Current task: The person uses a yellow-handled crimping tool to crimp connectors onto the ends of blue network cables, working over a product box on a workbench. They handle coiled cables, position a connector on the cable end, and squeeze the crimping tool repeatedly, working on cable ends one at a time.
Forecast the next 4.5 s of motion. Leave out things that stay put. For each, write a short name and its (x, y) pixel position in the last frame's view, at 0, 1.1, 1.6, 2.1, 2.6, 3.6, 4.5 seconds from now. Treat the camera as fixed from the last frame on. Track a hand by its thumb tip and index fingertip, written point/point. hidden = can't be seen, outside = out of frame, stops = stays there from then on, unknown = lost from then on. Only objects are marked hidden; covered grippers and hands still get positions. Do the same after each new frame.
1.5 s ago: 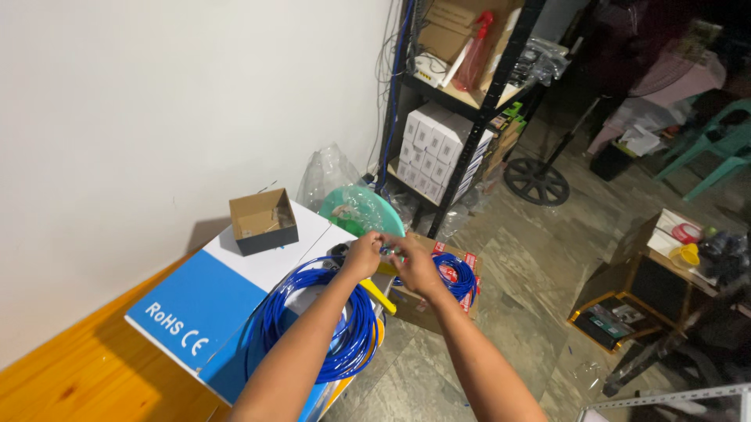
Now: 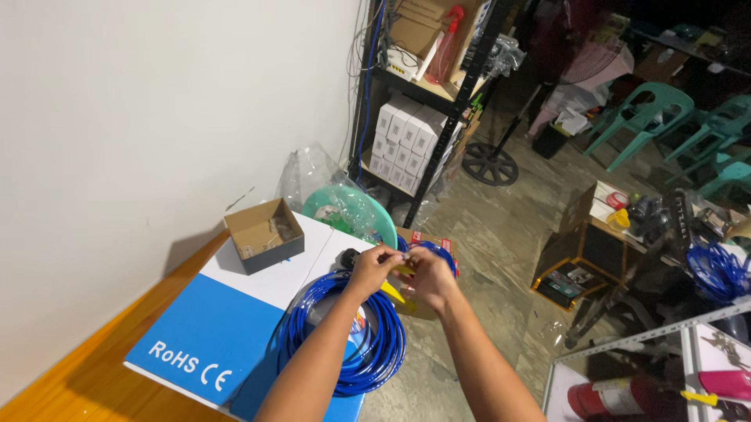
right hand: (415, 255)/(413, 260) (407, 249)/(403, 247) (405, 250)/(404, 251) (405, 249)/(402, 250) (406, 255)/(406, 254) (410, 257)/(408, 255) (414, 260)/(411, 258)

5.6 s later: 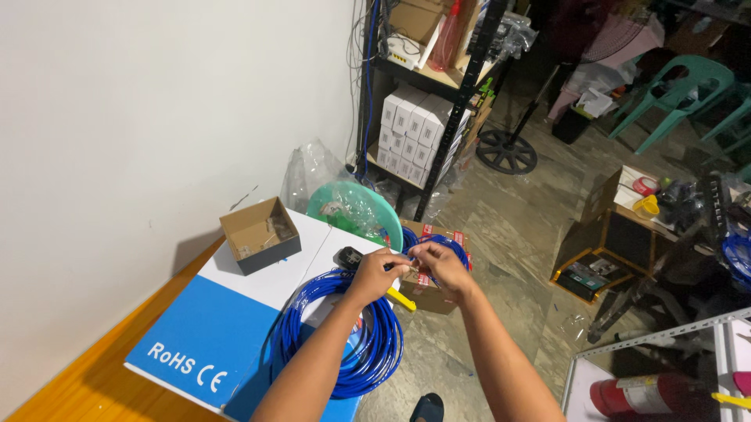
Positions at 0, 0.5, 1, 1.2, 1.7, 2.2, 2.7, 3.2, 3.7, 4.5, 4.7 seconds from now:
left hand: (407, 269)/(407, 262) (405, 266)/(405, 261) (406, 266)/(406, 259) (406, 265)/(406, 259) (407, 267)/(406, 260) (406, 266)/(405, 259) (406, 270)/(406, 262) (406, 272)/(406, 265) (404, 263)/(405, 258) (402, 252)/(400, 250) (402, 255)/(401, 252)
right hand: (418, 250)/(413, 254) (416, 258)/(415, 260) (415, 257)/(411, 262) (419, 255)/(414, 258) (415, 259)/(409, 263) (420, 257)/(415, 260) (415, 258)/(411, 259) (410, 265)/(412, 265) (415, 251)/(418, 252) (401, 248)/(406, 247) (416, 236)/(422, 236)

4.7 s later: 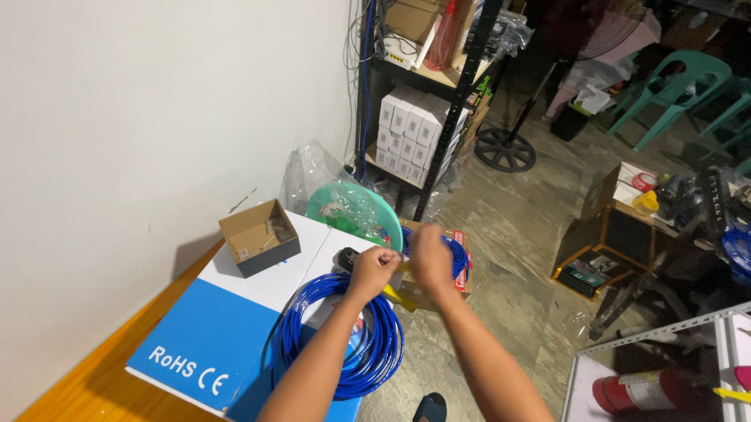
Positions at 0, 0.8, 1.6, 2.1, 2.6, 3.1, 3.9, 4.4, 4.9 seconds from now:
right hand: (415, 236)/(422, 235) (404, 251)/(403, 257) (404, 256)/(409, 255) (412, 240)/(412, 244) (398, 256)/(398, 259) (399, 250)/(403, 251) (403, 248)/(404, 246) (403, 247)/(401, 249) (408, 236)/(401, 240)

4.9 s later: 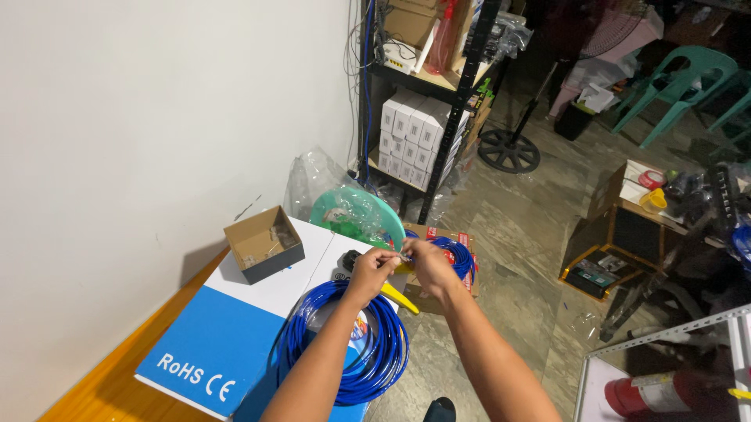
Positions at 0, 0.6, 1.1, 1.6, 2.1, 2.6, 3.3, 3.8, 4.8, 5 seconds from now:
right hand: (411, 240)/(404, 244) (397, 249)/(399, 250) (413, 241)/(409, 232) (402, 250)/(398, 252) (405, 254)/(398, 257) (398, 257)/(397, 256) (402, 261)/(400, 254) (405, 249)/(404, 248) (406, 253)/(406, 250) (408, 256)/(411, 255)

